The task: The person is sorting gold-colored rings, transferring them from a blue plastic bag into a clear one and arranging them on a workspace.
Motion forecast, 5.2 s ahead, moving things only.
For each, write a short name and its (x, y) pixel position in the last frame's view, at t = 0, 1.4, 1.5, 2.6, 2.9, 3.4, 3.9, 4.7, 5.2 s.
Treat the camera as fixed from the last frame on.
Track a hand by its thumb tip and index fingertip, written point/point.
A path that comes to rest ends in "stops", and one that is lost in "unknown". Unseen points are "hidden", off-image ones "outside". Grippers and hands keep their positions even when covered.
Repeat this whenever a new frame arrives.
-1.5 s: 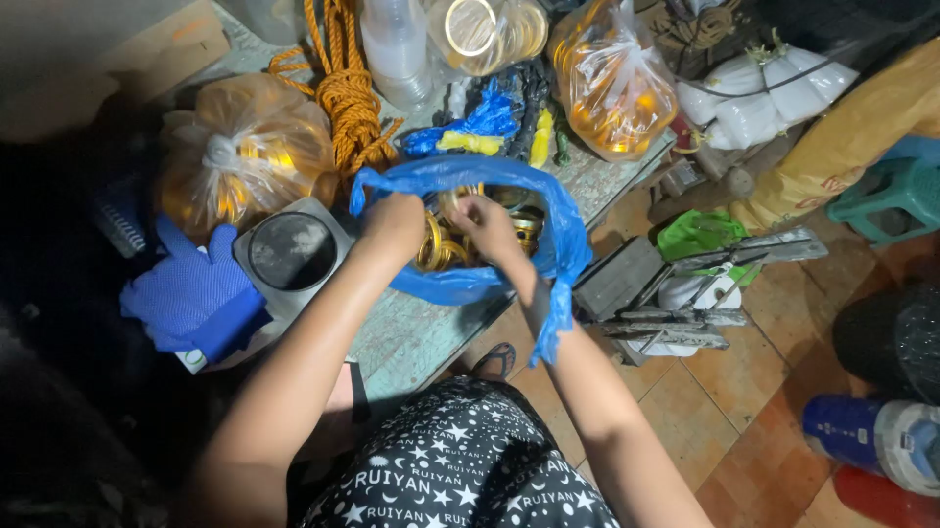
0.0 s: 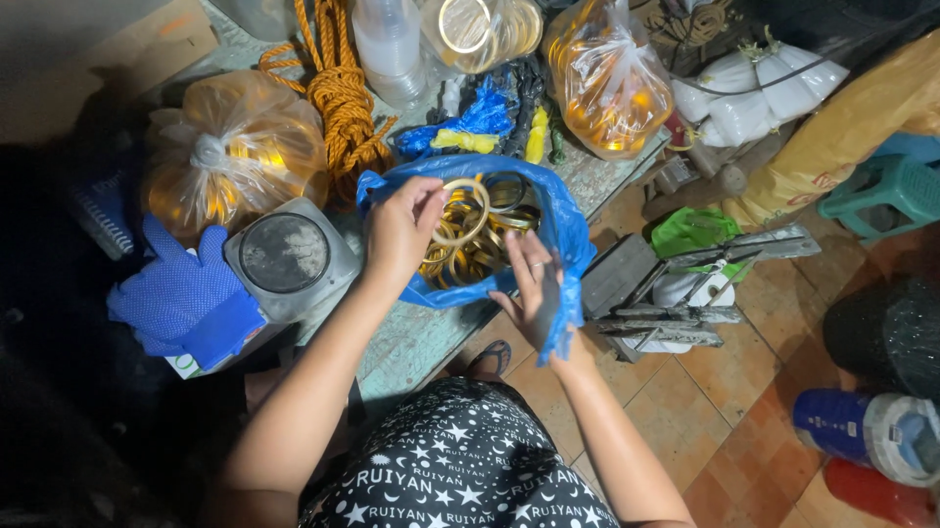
blue plastic bag: (473, 235) (478, 238) (478, 238) (477, 238) (473, 241) (448, 251) (467, 260) (446, 272) (456, 267)
pale gold ring: (458, 213) (490, 237) (492, 242) (488, 253) hidden hidden hidden hidden hidden
left hand: (443, 196)/(444, 187) (473, 275)/(482, 262) (476, 275)/(487, 261) (467, 252)/(464, 245) (419, 249)/(380, 169) (504, 307)/(516, 298) (474, 247)/(483, 227) (479, 236)/(476, 240) (433, 194)/(423, 196)
right hand: (492, 296)/(509, 235) (489, 283)/(518, 222) (488, 283)/(521, 217) (533, 252)/(528, 230) (542, 274)/(576, 236) (502, 162)/(491, 163) (496, 191)/(489, 222) (476, 250)/(486, 225) (514, 298)/(485, 259)

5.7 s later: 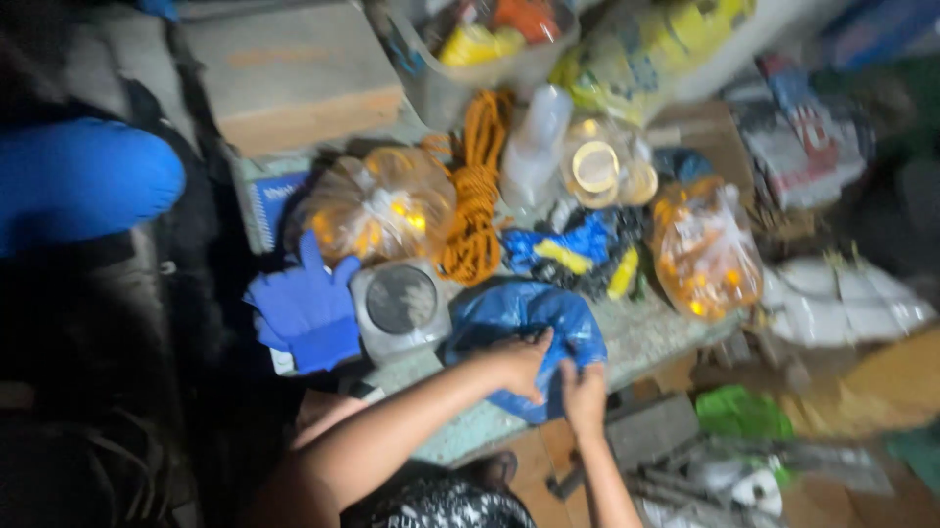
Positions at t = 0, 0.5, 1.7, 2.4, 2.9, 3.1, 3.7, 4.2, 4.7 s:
blue plastic bag: (526, 340) (572, 253) (508, 44) (361, 205) (374, 194) stops
clear bag of gold rings: (379, 210) (379, 210) hidden (544, 327) (519, 304) (546, 264) stops
stack of clear plastic cups: (535, 147) (535, 147) (535, 147) (535, 147) (555, 207) (558, 214) (533, 136) (542, 124) (529, 132)
left hand: (542, 407)/(550, 327) (522, 258)/(510, 212) (396, 39)/(397, 21) (375, 201)/(390, 171) (541, 211)/(545, 186) (567, 196)/(539, 156) (515, 193)/(492, 182) (478, 153)/(471, 148) (545, 121)/(503, 106)
right hand: (566, 360)/(575, 350) (542, 228)/(542, 215) (550, 214)/(555, 196) (627, 327)/(635, 313) (603, 312)/(597, 298) (592, 247)/(627, 236) (533, 125)/(569, 86) (521, 137)/(562, 115) (555, 180)/(549, 193)

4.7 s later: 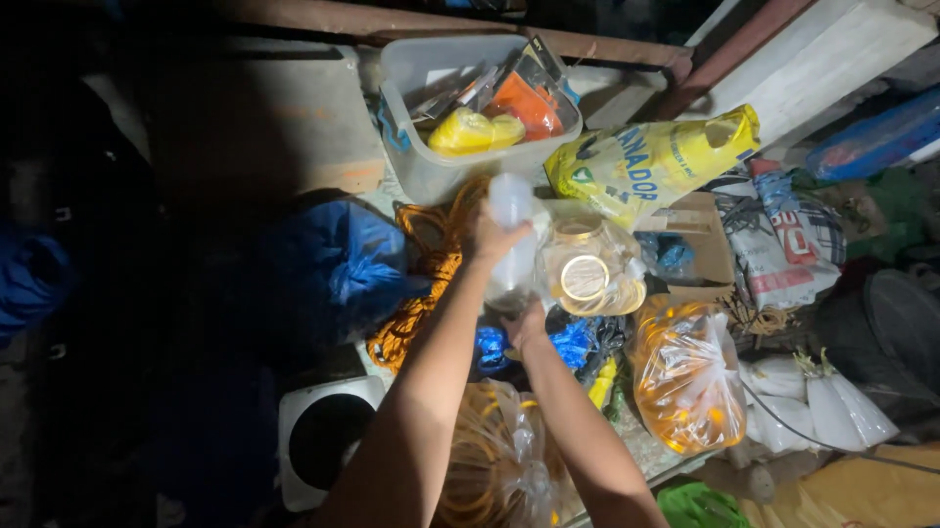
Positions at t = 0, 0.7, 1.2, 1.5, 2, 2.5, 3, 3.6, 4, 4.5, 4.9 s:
clear bag of gold rings: (492, 455) (492, 455) (492, 455) (492, 455) (492, 455) (492, 455) outside outside outside outside outside
stack of clear plastic cups: (510, 235) (536, 223) (532, 251) (536, 255) (528, 227) (542, 275) (542, 343) stops
left hand: (529, 225)/(486, 199) (547, 240)/(516, 208) (535, 270)/(507, 235) (536, 278)/(507, 237) (532, 252)/(499, 215) (548, 304)/(507, 259) outside/(545, 504) (534, 522)/(534, 513) outside outside (542, 465)/(539, 465)
right hand: (533, 284)/(526, 292) (549, 254)/(510, 269) (563, 270)/(531, 283) (537, 260)/(509, 272) (537, 251)/(510, 270) (580, 396)/(577, 377) outside outside outside outside outside

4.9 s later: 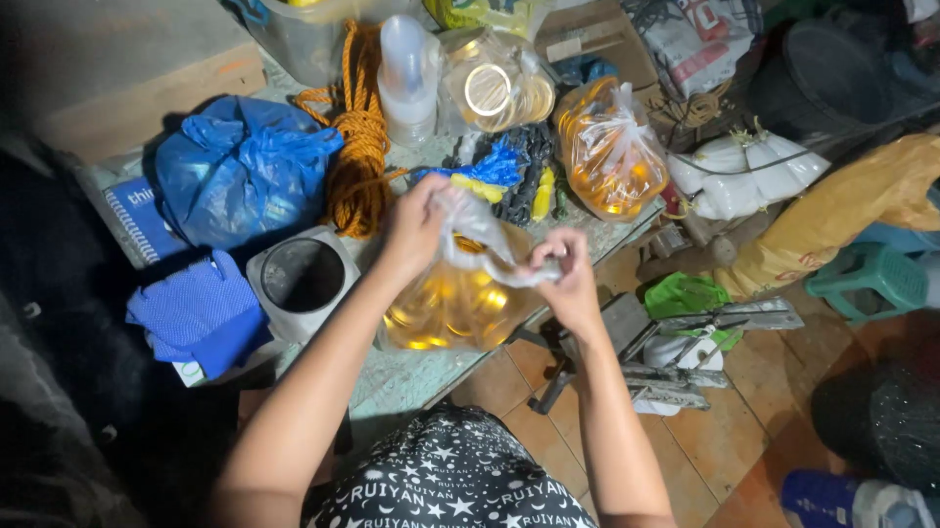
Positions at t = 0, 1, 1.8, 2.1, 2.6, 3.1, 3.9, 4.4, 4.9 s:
clear bag of gold rings: (455, 286) (485, 274) (472, 266) (478, 264) (478, 260) (478, 260) (469, 271) (495, 273) (494, 272)
bunch of gold rings: hidden hidden (430, 239) (451, 252) (455, 301) (422, 383) (449, 241) (462, 256) (435, 250)
bunch of gold rings: hidden hidden hidden hidden hidden hidden hidden (570, 294) (546, 296)
left hand: (452, 190)/(453, 195) (471, 296)/(477, 300) (427, 235)/(403, 218) (446, 259)/(430, 208) (428, 314)/(446, 257) (402, 371)/(415, 338) (441, 247)/(422, 219) (450, 272)/(435, 228) (435, 264)/(412, 216)
right hand: (534, 261)/(553, 239) (634, 334)/(662, 280) (549, 312)/(558, 280) (559, 257)/(583, 223) (511, 356)/(504, 337) (577, 282)/(581, 268) (492, 308)/(501, 294) (578, 282)/(594, 271) (557, 302)/(555, 273)

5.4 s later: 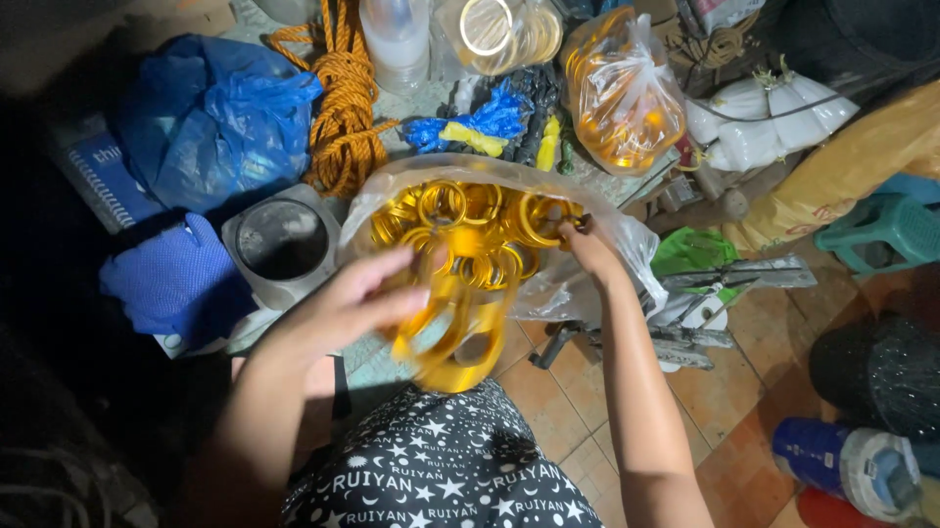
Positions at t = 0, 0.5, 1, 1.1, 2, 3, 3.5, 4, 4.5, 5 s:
bunch of gold rings: (448, 326) (353, 352) stops
bunch of gold rings: (543, 219) (507, 229) (511, 258) (494, 255) (503, 269) (523, 298) (453, 331) (333, 413) (518, 385) (504, 386)
bunch of gold rings: hidden (429, 227) (430, 241) (431, 236) (466, 288) (399, 267) (385, 343) (195, 488) (343, 388) (380, 348)
left hand: (425, 298)/(412, 254) (431, 323)/(439, 316) (427, 235)/(416, 217) (421, 228)/(418, 216) (451, 275)/(470, 261) (400, 282)/(383, 215) (415, 328)/(411, 259) (238, 395)/(291, 380) (343, 352)/(332, 321) (446, 253)/(436, 245)
right hand: (546, 226)/(560, 225) (513, 241)/(539, 230) (494, 283)/(500, 224) (478, 281)/(469, 222) (494, 279)/(510, 233) (519, 283)/(524, 259) (462, 366)/(481, 281) (377, 387)/(363, 363) (519, 397)/(525, 364) (517, 379)/(495, 366)

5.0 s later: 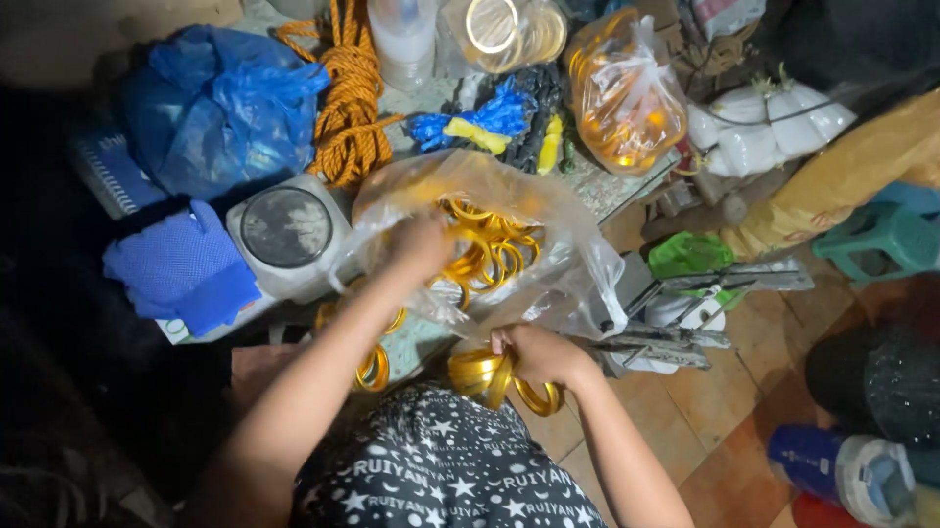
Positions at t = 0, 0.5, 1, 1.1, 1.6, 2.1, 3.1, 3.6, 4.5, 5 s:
clear bag of gold rings: (477, 242) (477, 242) (474, 240) (475, 239) (465, 211) (458, 213) (459, 221) (460, 223) (455, 222) (456, 212)
bunch of gold rings: (502, 377) (511, 384) (529, 260) (529, 259) (521, 201) hidden hidden hidden hidden hidden
bunch of gold rings: (463, 242) (446, 196) (438, 198) (438, 197) (456, 143) (453, 198) (451, 225) (447, 234) (407, 286) (420, 262)
left hand: (447, 244)/(437, 237) (435, 183)/(416, 183) (437, 183)/(425, 189) (438, 181)/(426, 187) (461, 181)/(461, 176) (442, 249)/(437, 253) (440, 241)/(434, 233) (439, 234)/(436, 227) (400, 276)/(397, 279) (439, 256)/(425, 242)
right hand: (515, 370)/(494, 357) (533, 379)/(512, 360) (536, 272)/(543, 245) (540, 266)/(545, 239) (529, 220)/(544, 205) (528, 243)/(554, 213) (492, 277)/(504, 258) (490, 267)/(517, 247) (495, 271)/(502, 263) (490, 255)/(501, 247)

